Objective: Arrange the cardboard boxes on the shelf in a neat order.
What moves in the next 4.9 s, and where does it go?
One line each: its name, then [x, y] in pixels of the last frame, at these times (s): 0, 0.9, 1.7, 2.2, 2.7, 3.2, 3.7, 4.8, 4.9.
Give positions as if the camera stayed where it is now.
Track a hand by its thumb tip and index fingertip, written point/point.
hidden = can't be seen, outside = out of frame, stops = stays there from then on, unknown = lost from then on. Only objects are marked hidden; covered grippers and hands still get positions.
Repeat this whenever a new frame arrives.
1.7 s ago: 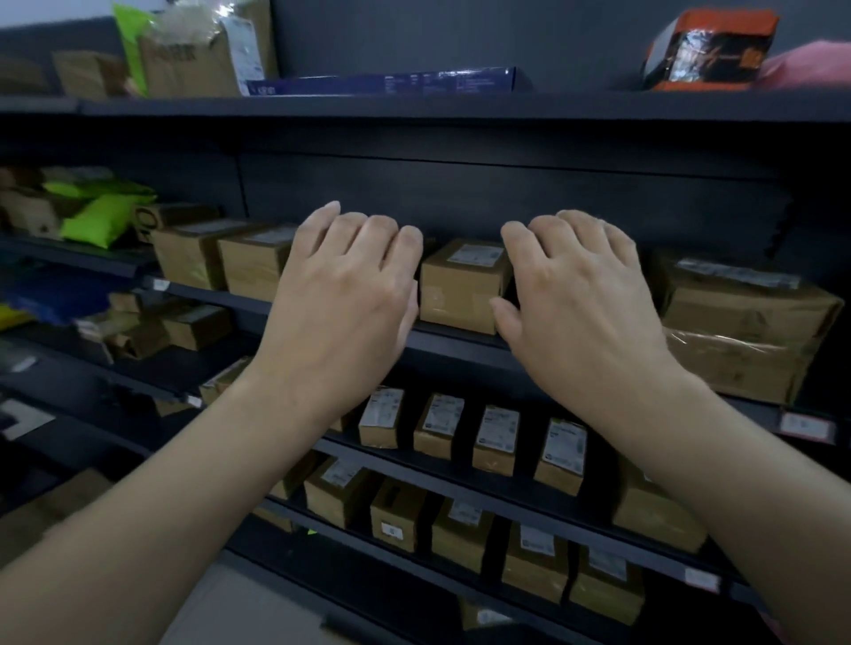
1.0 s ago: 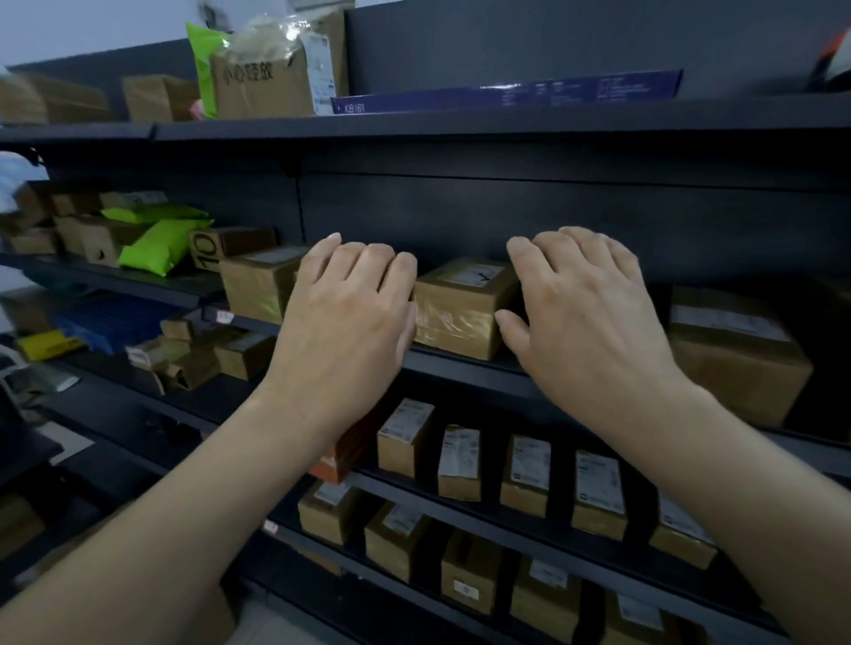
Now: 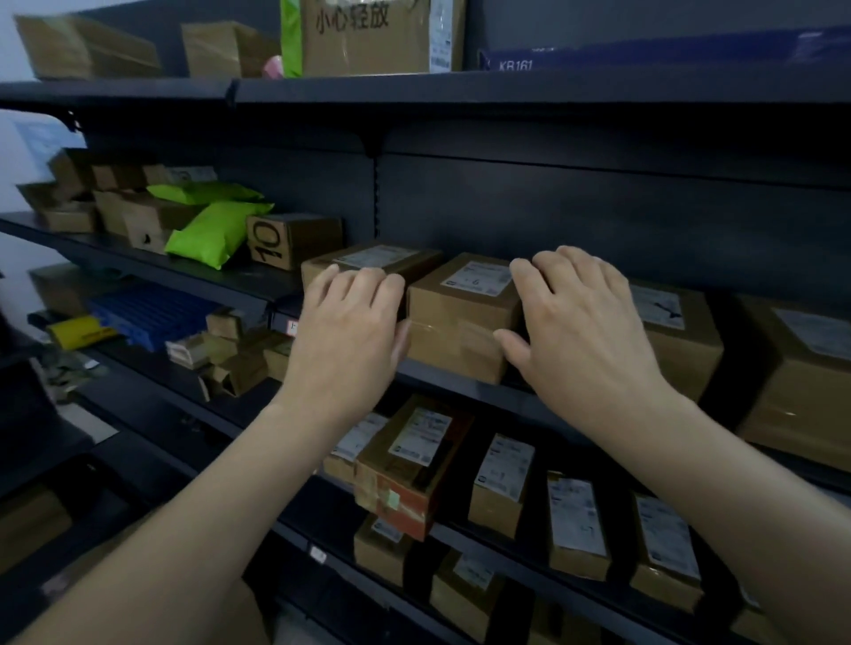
brown cardboard box with glossy tape: [366, 275] [351, 283] [379, 269] [382, 265] [382, 264] [372, 262] [372, 261] [386, 265] [386, 265]
plain brown cardboard box with white label: [465, 314] [457, 306] [484, 299] [493, 296] [500, 297] [494, 295] [500, 297] [473, 294] [473, 294]
taped cardboard box with black mark on label: [672, 335] [672, 335] [672, 335] [672, 335] [672, 335] [672, 335] [672, 335] [672, 335] [643, 344]
left hand: [397, 324]/[390, 286] [344, 342]/[355, 269] [364, 313]/[383, 263] [370, 307]/[388, 259] [371, 304]/[387, 260] [364, 298]/[380, 254] [371, 294]/[386, 250] [627, 382]/[670, 303] [624, 373]/[665, 307]
right hand: [503, 337]/[528, 273] [417, 351]/[442, 266] [447, 336]/[459, 264] [458, 323]/[467, 256] [462, 323]/[472, 257] [461, 328]/[465, 267] [461, 319]/[469, 259] [742, 408]/[802, 310] [766, 422]/[815, 320]

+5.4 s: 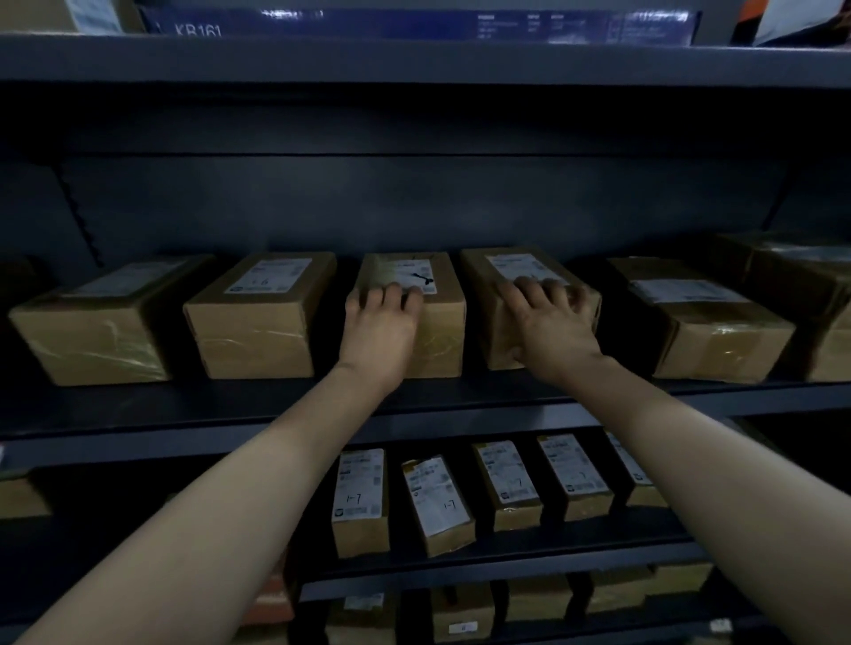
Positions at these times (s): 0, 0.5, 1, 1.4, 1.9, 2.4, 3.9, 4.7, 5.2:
taped cardboard box with black mark on label: [408, 313] [392, 301] [396, 302] [395, 301] [399, 313] stops
brown cardboard box with white label: [528, 305] [508, 295] [516, 295] [508, 296] [509, 305] stops
low cardboard box with crosswise label: [702, 321] [702, 321] [702, 321] [702, 321] [702, 321] [728, 317] [655, 300] stops
large worn taped cardboard box: [800, 301] [800, 301] [800, 301] [800, 301] [800, 301] outside [785, 288] [760, 298] [760, 298]
left hand: [401, 340]/[412, 280] [387, 325]/[397, 275] [388, 331]/[402, 275] [419, 321]/[420, 259] [628, 337]/[645, 263] [752, 361]/[766, 289] [685, 343]/[677, 284] [803, 338]/[812, 282] [672, 469]/[666, 423]
right hand: [514, 346]/[504, 276] [492, 329]/[480, 266] [502, 327]/[492, 269] [503, 313]/[507, 251] [711, 321]/[733, 251] outside [804, 317]/[805, 245] outside [730, 470]/[726, 419]

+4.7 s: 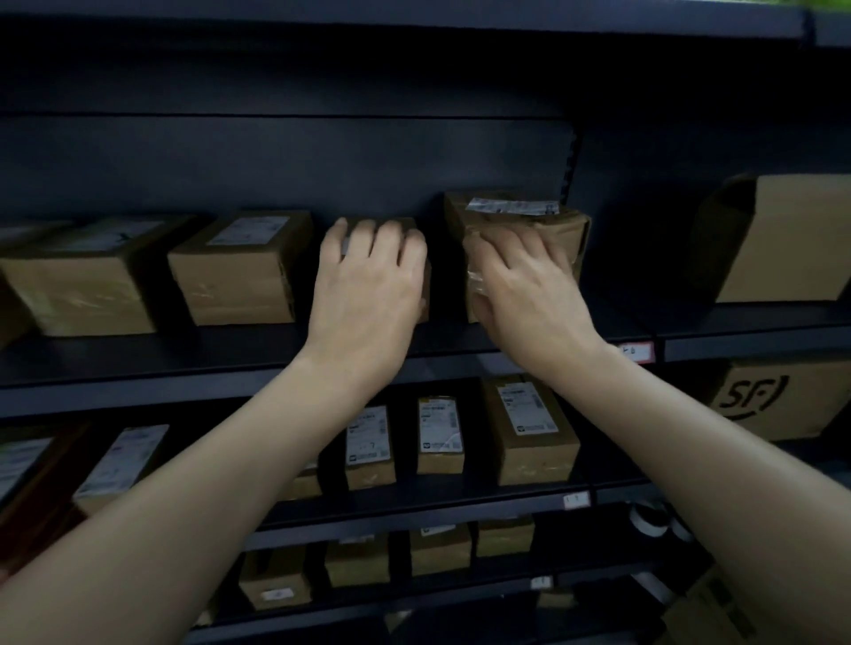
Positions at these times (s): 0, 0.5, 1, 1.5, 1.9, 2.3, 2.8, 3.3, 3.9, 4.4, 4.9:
cardboard box with orange end: [29, 479] [29, 479] [29, 479] [29, 479] [29, 479] [29, 479] [6, 495] [17, 485] [31, 463] [6, 467] [18, 461]
left hand: [406, 299]/[401, 240] [293, 434]/[283, 388] [82, 557]/[73, 505] outside outside outside outside outside outside outside outside
right hand: [487, 300]/[480, 248] [384, 434]/[380, 383] [220, 511]/[209, 466] [86, 529]/[75, 493] [39, 574]/[43, 525] outside outside outside [5, 523]/outside [64, 530]/[77, 467] [107, 506]/[104, 455]

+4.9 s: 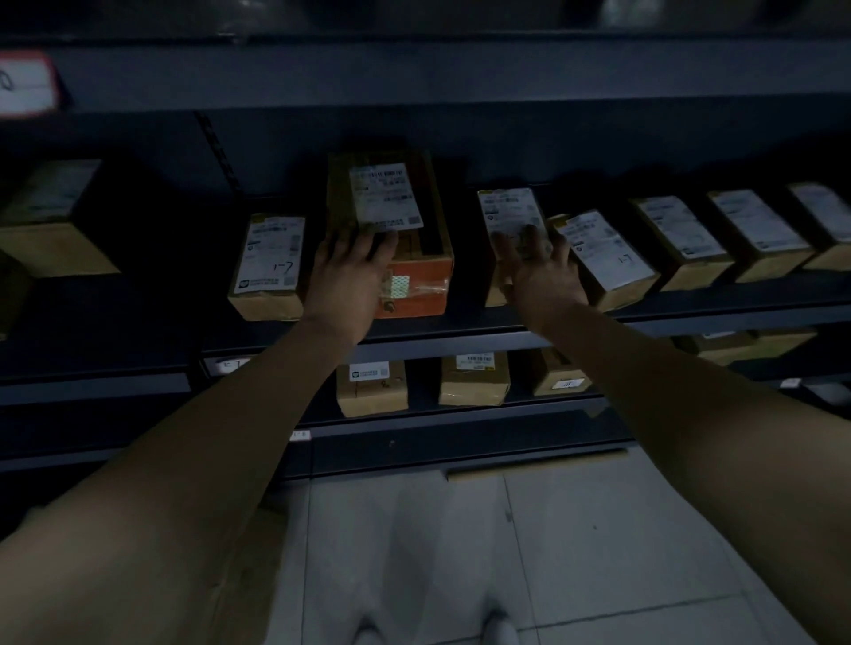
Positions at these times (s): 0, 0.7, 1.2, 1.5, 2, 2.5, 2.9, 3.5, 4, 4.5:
cardboard box with orange end: [390, 230] [384, 265] stops
small cardboard box with wrinkled label: [605, 259] [597, 258] [589, 246] [590, 242] [600, 246] stops
small cardboard box with white label: [761, 234] [761, 234] [761, 234] [761, 234] [761, 234] [742, 233] [756, 232] stops
left hand: [373, 279]/[387, 227] [520, 283]/[537, 237] [512, 262]/[526, 234] [515, 269]/[533, 236] [662, 267]/[678, 228] [690, 262]/[710, 234] [770, 255]/[781, 223] outside [835, 241]/[830, 221] outside
right hand: [516, 286]/[498, 226] [626, 302]/[626, 239] [604, 277]/[596, 232] [619, 266]/[622, 217] [789, 279]/[800, 228] [778, 279]/[768, 230] outside outside outside outside

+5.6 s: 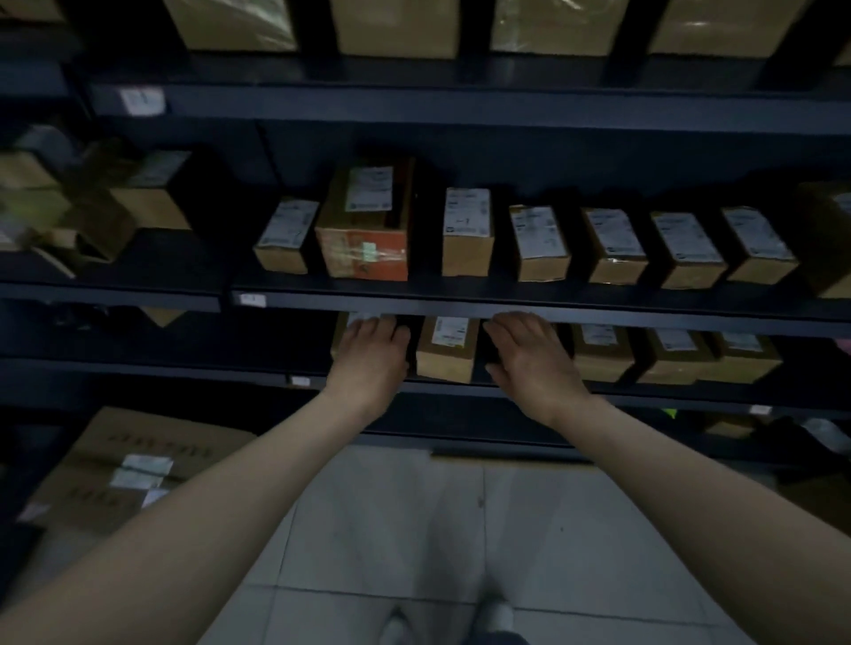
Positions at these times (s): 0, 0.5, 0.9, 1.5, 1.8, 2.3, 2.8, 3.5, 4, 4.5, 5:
oblong cardboard box with shipping label: [362, 335] [362, 335] [361, 343] [353, 329] [346, 322] stops
taped oblong cardboard box with shipping label: [448, 347] [448, 347] [444, 342] [434, 333] [428, 330] [420, 332] stops
long cardboard box with end sticker: [527, 350] [527, 350] [527, 350] [527, 350] [527, 350] [527, 350] [519, 343] [504, 337] [501, 341] [504, 330] [495, 328]
cardboard box with scribbled label: [602, 351] [602, 351] [602, 351] [602, 351] [602, 351] [602, 351] [602, 351] [602, 351] [586, 347] [592, 338] [573, 333]
left hand: [396, 359]/[397, 331] [368, 408]/[367, 386] [366, 379]/[372, 343] [357, 352]/[361, 323] [350, 347]/[354, 317] [359, 348]/[360, 316] [426, 346]/[437, 323] [426, 343]/[433, 322] [498, 355]/[506, 334] [509, 360]/[517, 332] [501, 363]/[508, 333]
right hand: [497, 375]/[496, 329] [456, 401]/[451, 368] [433, 378]/[435, 342] [418, 356]/[424, 323] [412, 353]/[417, 320] [417, 352]/[416, 320] [503, 367]/[520, 333] [486, 362]/[493, 332] [561, 371]/[577, 338] [567, 371]/[583, 340] [554, 373]/[564, 337]

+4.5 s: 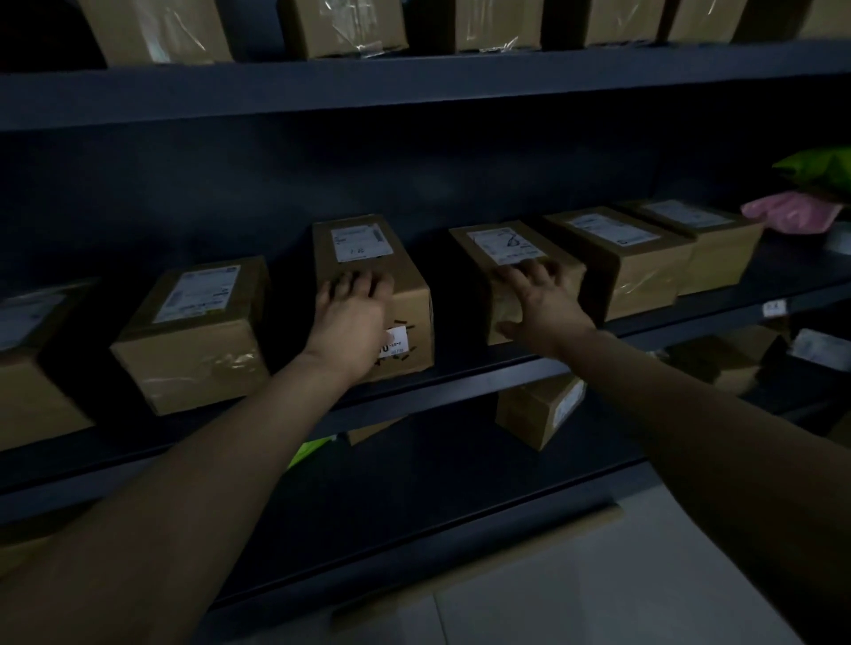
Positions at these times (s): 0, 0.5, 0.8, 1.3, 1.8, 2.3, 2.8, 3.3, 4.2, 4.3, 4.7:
long cardboard box with end sticker: [372, 295] [356, 297] [347, 298] [347, 298] [347, 298] [347, 298] [347, 298] [347, 298] hidden hidden hidden
cardboard box with scribbled label: [516, 279] [487, 280] [475, 280] stops
brown labelled box with clear tape: [622, 261] [622, 261] [622, 261] [622, 261] [615, 261] [585, 262] [570, 262] stops
tan cardboard box with shipping label: [699, 242] [699, 242] [699, 242] [699, 242] [699, 242] [699, 243] [679, 243] [682, 242] [700, 242] [699, 241] [688, 242]
left hand: [389, 328]/[385, 269] [374, 335]/[368, 272] [391, 303]/[395, 249] [527, 321]/[532, 267] [661, 278]/[650, 234] [638, 286]/[631, 230] [622, 284]/[613, 230] [614, 288]/[609, 230] [643, 280]/[636, 233] [629, 282]/[625, 232] [613, 279]/[621, 234]
right hand: [498, 324]/[502, 263] [479, 334]/[471, 261] [492, 312]/[488, 246] [638, 307]/[649, 252] [742, 261]/[742, 208] [707, 277]/[700, 217] [683, 272]/[680, 218] [693, 268]/[688, 218] [689, 245]/[695, 200] [683, 244]/[689, 202] [673, 253]/[689, 219]

